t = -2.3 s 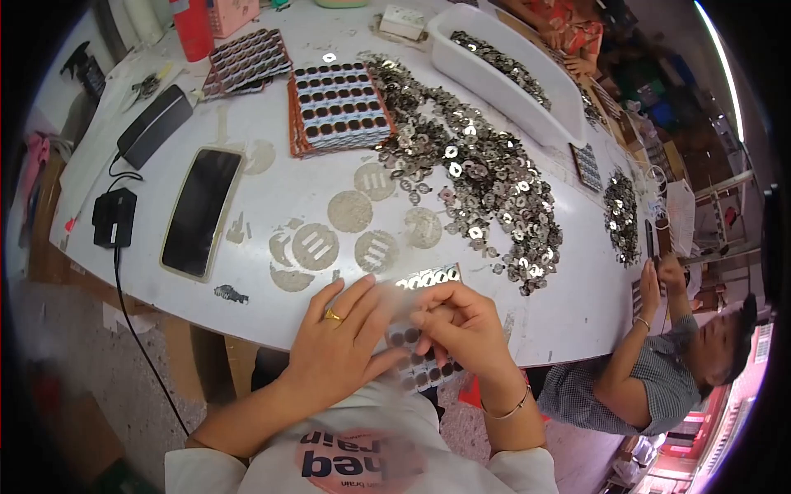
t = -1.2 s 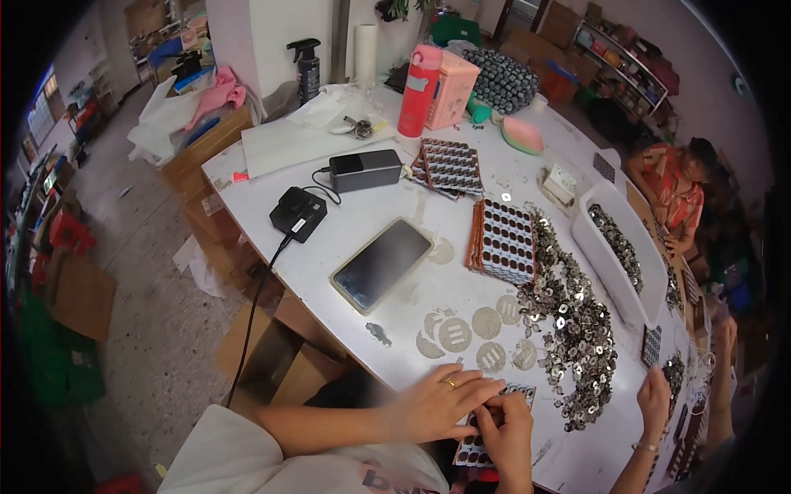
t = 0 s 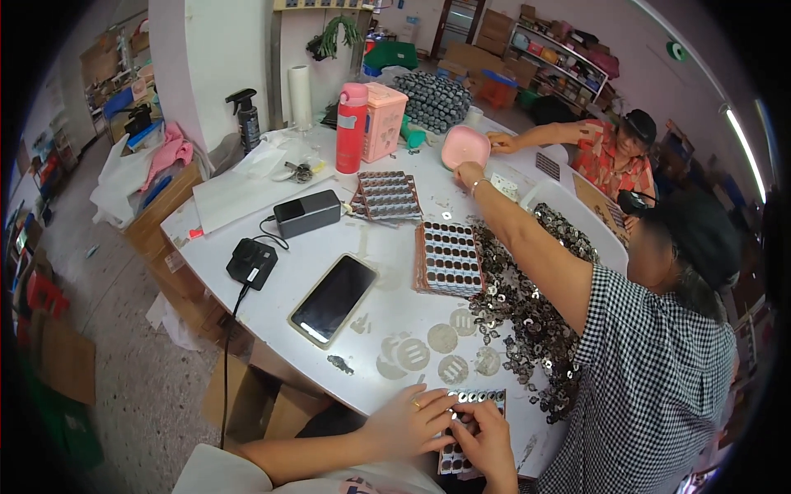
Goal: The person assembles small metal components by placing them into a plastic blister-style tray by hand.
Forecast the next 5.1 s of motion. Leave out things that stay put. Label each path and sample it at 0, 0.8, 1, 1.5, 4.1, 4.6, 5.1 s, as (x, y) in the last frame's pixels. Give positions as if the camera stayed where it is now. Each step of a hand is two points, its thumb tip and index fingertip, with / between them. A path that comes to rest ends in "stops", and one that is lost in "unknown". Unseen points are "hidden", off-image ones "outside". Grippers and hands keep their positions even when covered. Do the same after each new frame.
few small metal plates: hidden hidden hidden hidden (397, 174) (408, 169) (409, 159)
left hand: (450, 439)/(446, 417) (449, 441)/(447, 417) (446, 441)/(447, 414) (433, 404)/(443, 375) (379, 157)/(390, 146) (401, 172)/(415, 172) (413, 160)/(414, 158)

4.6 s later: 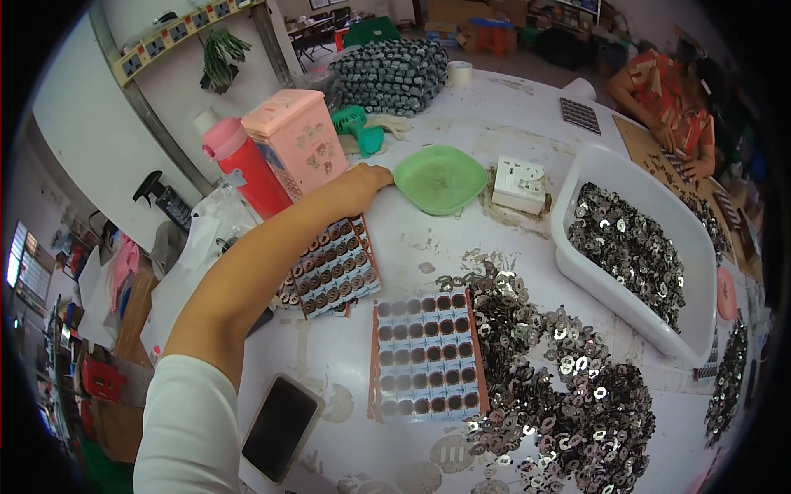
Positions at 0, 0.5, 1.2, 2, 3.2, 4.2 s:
few small metal plates: (386, 182) (375, 172) (383, 388) outside outside hidden
left hand: (372, 192)/(393, 185) (375, 177)/(377, 171) (359, 379)/(375, 370) outside/(472, 458) outside outside

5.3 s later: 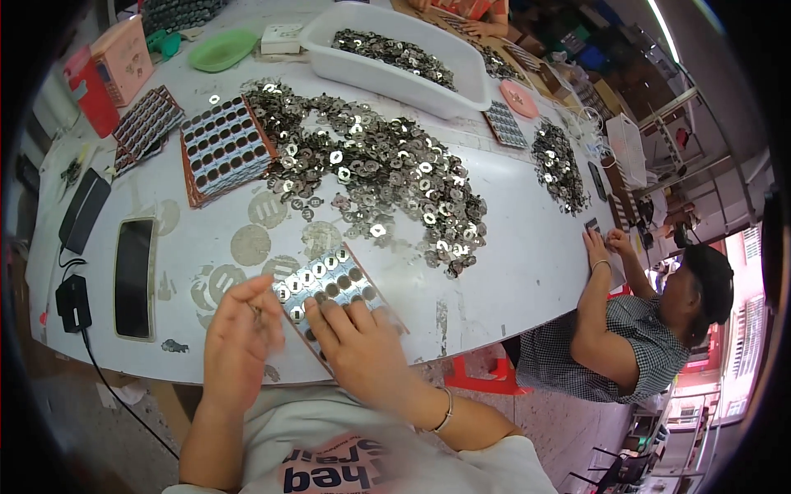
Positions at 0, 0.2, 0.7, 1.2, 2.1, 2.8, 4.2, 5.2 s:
blue card tray with round holes: (336, 309) (329, 316) stops
few small metal plates: (258, 315) (278, 304) (335, 326) (346, 312) hidden hidden (339, 330) (347, 295)
left hand: (255, 308)/(276, 284) (217, 285)/(273, 258) (306, 316)/(333, 285) (332, 331)/(337, 310) (320, 355)/(321, 342) (321, 356)/(323, 343) (322, 338)/(327, 317) (357, 367)/(338, 339)
right hand: (327, 339)/(315, 308) (344, 324)/(334, 289) (330, 338)/(324, 311) (347, 320)/(349, 308) (348, 300)/(340, 292) (342, 313)/(335, 289) (343, 328)/(336, 307) (352, 300)/(355, 292)

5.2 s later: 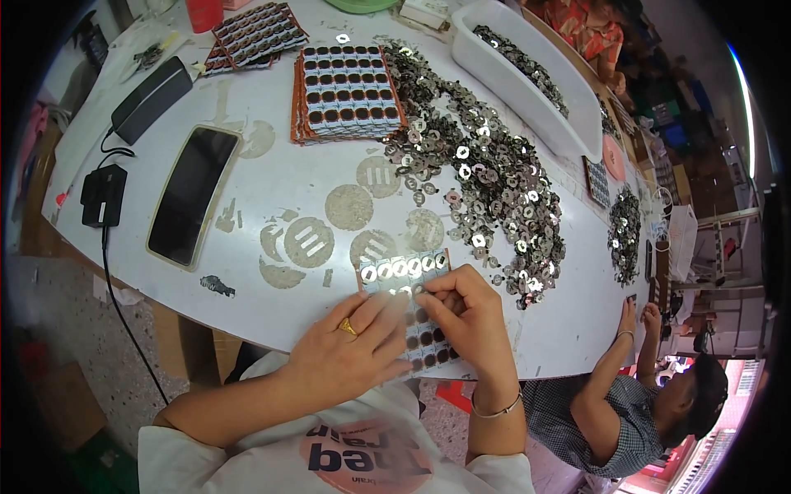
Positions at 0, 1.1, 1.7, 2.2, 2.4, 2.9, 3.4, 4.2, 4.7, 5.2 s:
small oval metal plate: hidden hidden (432, 341) (461, 313) (438, 300) (432, 300) stops
small oval metal plate: hidden hidden hidden hidden hidden hidden hidden (500, 268) (441, 297) (441, 298)
left hand: (400, 365)/(394, 332) (391, 355)/(392, 337) (407, 329)/(410, 311) (399, 355)/(404, 328) (400, 355)/(404, 327) (400, 355)/(401, 329) (404, 356)/(403, 331) (402, 355)/(411, 326) stops
right hand: (421, 298)/(427, 291) (467, 252)/(451, 226) (426, 334)/(428, 304) (459, 301)/(459, 292) (439, 299)/(439, 291) (428, 307)/(436, 301) (468, 278)/(470, 258) (499, 268)/(498, 258) (440, 300)/(439, 294) (436, 307)/(440, 292)

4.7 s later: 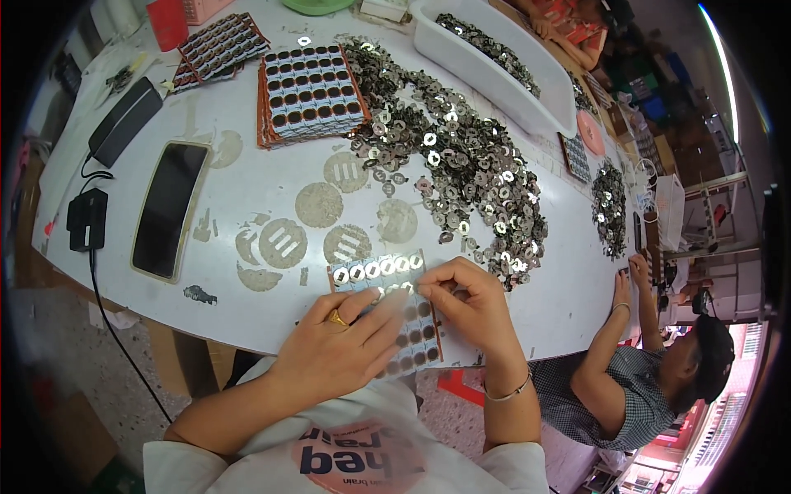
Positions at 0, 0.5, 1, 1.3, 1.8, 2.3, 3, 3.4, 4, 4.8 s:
small oval metal plate: hidden hidden (441, 234) (447, 231) (440, 237) (379, 314) (368, 318) hidden hidden hidden
small oval metal plate: hidden hidden hidden hidden hidden hidden hidden (416, 217) (382, 304) (379, 327)
left hand: (388, 348)/(393, 318) (387, 347)/(395, 319) (388, 346)/(394, 318) (393, 345)/(397, 313) (360, 358)/(346, 301) (375, 356)/(359, 302) (377, 356)/(360, 291) (372, 357)/(364, 321) (380, 333)/(372, 308) (366, 345)/(365, 326)
right hand: (423, 290)/(422, 284) (421, 297)/(423, 282) (445, 245)/(451, 230) (451, 241)/(455, 228) (446, 247)/(456, 233) (390, 320)/(388, 315) (375, 326)/(380, 314) (434, 219)/(434, 206) (393, 297)/(387, 286) (389, 328)/(383, 314)

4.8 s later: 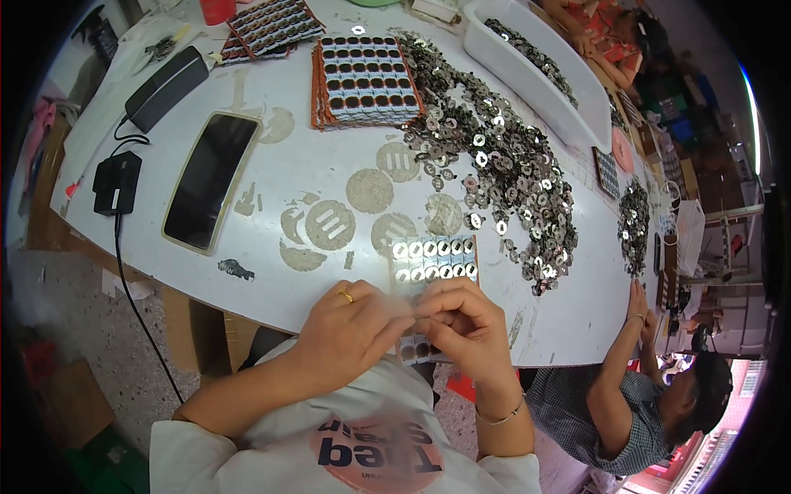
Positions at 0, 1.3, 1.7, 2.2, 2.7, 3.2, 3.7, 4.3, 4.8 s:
small oval metal plate: hidden hidden (466, 220) (469, 235) (441, 292) (434, 299) (427, 319) (419, 307) (419, 308)
left hand: (399, 334)/(401, 316) (405, 356)/(409, 307) (405, 359)/(410, 310) (406, 358)/(410, 311) (421, 307)/(425, 284) (416, 311)/(416, 304) (406, 300)/(410, 302) (398, 352)/(398, 340) (400, 349)/(398, 338)
right hand: (423, 319)/(420, 305) (464, 271)/(463, 256) (479, 231)/(479, 215) (484, 244)/(481, 232) (449, 299)/(448, 272) (434, 311)/(437, 282) (429, 322)/(443, 316) (430, 310)/(430, 300) (431, 311)/(433, 301)

